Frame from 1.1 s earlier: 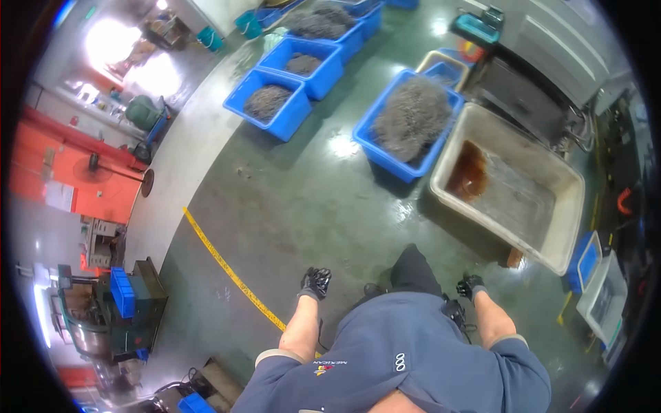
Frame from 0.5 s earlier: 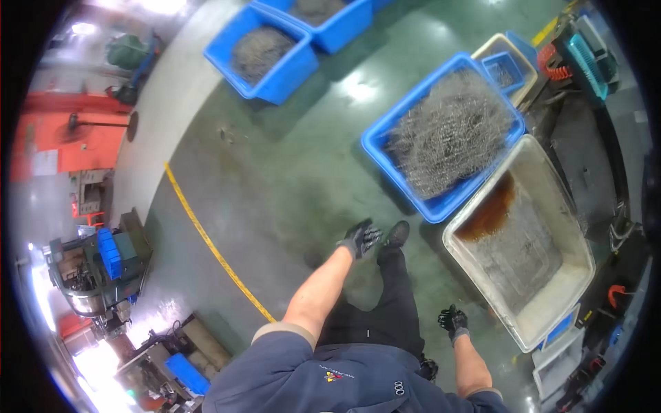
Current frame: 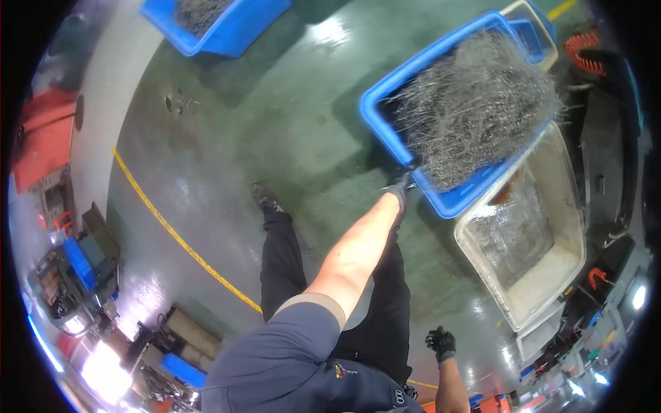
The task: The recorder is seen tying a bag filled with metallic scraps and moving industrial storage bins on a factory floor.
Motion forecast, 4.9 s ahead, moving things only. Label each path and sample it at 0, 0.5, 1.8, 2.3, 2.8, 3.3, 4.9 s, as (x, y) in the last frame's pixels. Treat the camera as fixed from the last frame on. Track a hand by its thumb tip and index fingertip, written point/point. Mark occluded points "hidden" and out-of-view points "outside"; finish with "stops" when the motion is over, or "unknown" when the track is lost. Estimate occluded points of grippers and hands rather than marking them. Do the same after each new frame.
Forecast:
blue plastic bin heaped with metal scraps: (460, 114) (477, 111) (458, 149) (459, 179) (449, 146) (455, 128) (272, 11)
thin metal wire scrap: (192, 102) (192, 102) (192, 102) (241, 93) (286, 88) hidden hidden
left hand: (413, 159)/(410, 160) (373, 154)/(366, 155) (287, 76)/(269, 80) (272, 50)/(268, 52) (286, 48)/(290, 45) (385, 94)/(386, 83) (206, 1)/(203, 7)
right hand: (441, 326)/(430, 334) (514, 191)/(517, 188) (513, 180)/(516, 179) (542, 198)/(542, 197) (520, 163)/(518, 164) (505, 151)/(511, 154) (415, 118)/(408, 117)

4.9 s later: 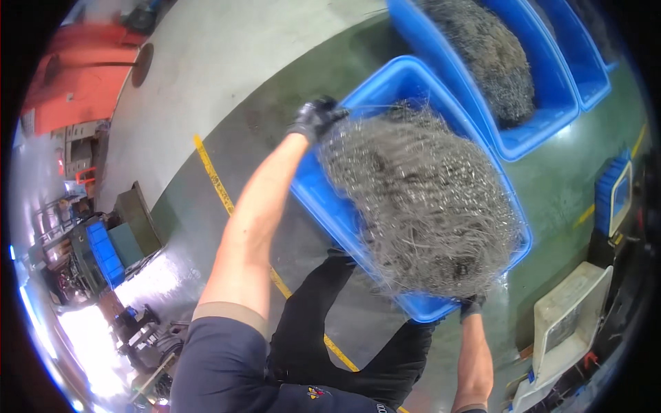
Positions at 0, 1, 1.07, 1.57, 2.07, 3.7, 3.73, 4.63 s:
blue plastic bin heaped with metal scraps: (413, 191) (265, 15) (260, 5) outside outside outside stops
left hand: (331, 111)/(322, 110) (245, 56)/(241, 54) (220, 54)/(217, 49) outside outside unknown
right hand: (476, 279)/(470, 271) (337, 79)/(329, 83) (306, 66)/(300, 70) outside/(300, 7) outside outside outside outside

